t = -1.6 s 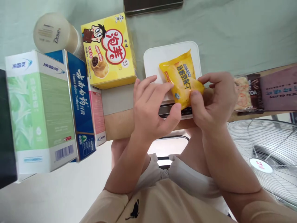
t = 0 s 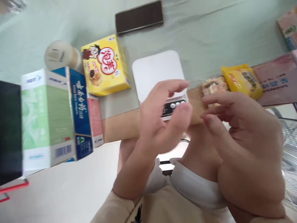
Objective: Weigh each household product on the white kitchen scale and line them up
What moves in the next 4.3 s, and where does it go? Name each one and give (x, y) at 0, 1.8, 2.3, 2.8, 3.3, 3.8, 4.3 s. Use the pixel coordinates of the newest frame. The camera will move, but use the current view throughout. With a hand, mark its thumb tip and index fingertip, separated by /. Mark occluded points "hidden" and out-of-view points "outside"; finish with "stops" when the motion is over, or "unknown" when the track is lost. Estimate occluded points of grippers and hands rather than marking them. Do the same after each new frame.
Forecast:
yellow cream puff box: (104, 65) (114, 56) (119, 62) (119, 62) (135, 60) (133, 61) (137, 58)
left hand: (186, 101)/(192, 87) (107, 97)/(122, 81) (79, 107)/(99, 82) (122, 94)/(125, 83) (135, 93)/(131, 78) (134, 95)/(130, 79) (136, 93)/(131, 78)

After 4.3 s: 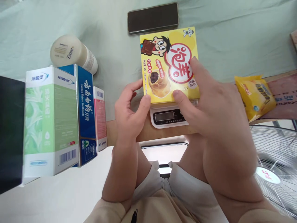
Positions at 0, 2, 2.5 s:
yellow cream puff box: (169, 66) outside outside
left hand: (150, 98)/(146, 81) (272, 30)/(276, 30) (283, 50)/(290, 38)
right hand: (174, 92)/(185, 61) outside outside

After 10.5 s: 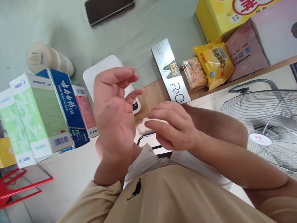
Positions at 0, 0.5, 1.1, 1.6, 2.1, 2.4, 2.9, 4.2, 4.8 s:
light green toothpaste box: (41, 115) (41, 115) (20, 120) (20, 110) (98, 84) (100, 86) (100, 86) (80, 57) (175, 61)
right hand: (159, 125)/(146, 125) (128, 135)/(110, 140) (48, 161)/(15, 143) (63, 136)/(45, 129) (117, 105)/(103, 100) (124, 102)/(118, 92) (122, 115)/(112, 97) (119, 118)/(100, 85) (183, 92)/(182, 64)

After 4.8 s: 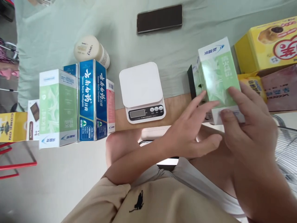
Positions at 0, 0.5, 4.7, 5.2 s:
light green toothpaste box: (220, 81) (214, 83) (215, 86) (215, 86)
light green toothpaste box: (58, 108) (58, 108) (173, 86) (180, 89)
left hand: (223, 140)/(222, 103) (213, 137)/(200, 97) (179, 119)/(181, 91) (186, 122)/(185, 96)
right hand: (221, 110)/(230, 85) (202, 119)/(218, 90) (164, 130)/(185, 102) (172, 137)/(187, 105)

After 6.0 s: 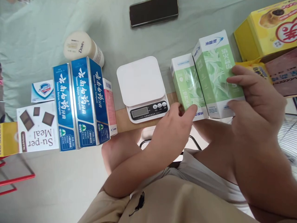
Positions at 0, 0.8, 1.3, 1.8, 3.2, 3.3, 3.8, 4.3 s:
blue toothpaste box: (90, 102) (90, 102) (90, 102) (83, 100) (132, 82) (132, 82) (132, 81) (143, 69)
left hand: (185, 122)/(191, 112) (187, 127)/(186, 108) (50, 131)/(54, 115) (69, 135)/(76, 138) (120, 91)/(123, 81) (116, 90)/(121, 83) (128, 90)/(126, 81) (143, 100)/(154, 62)

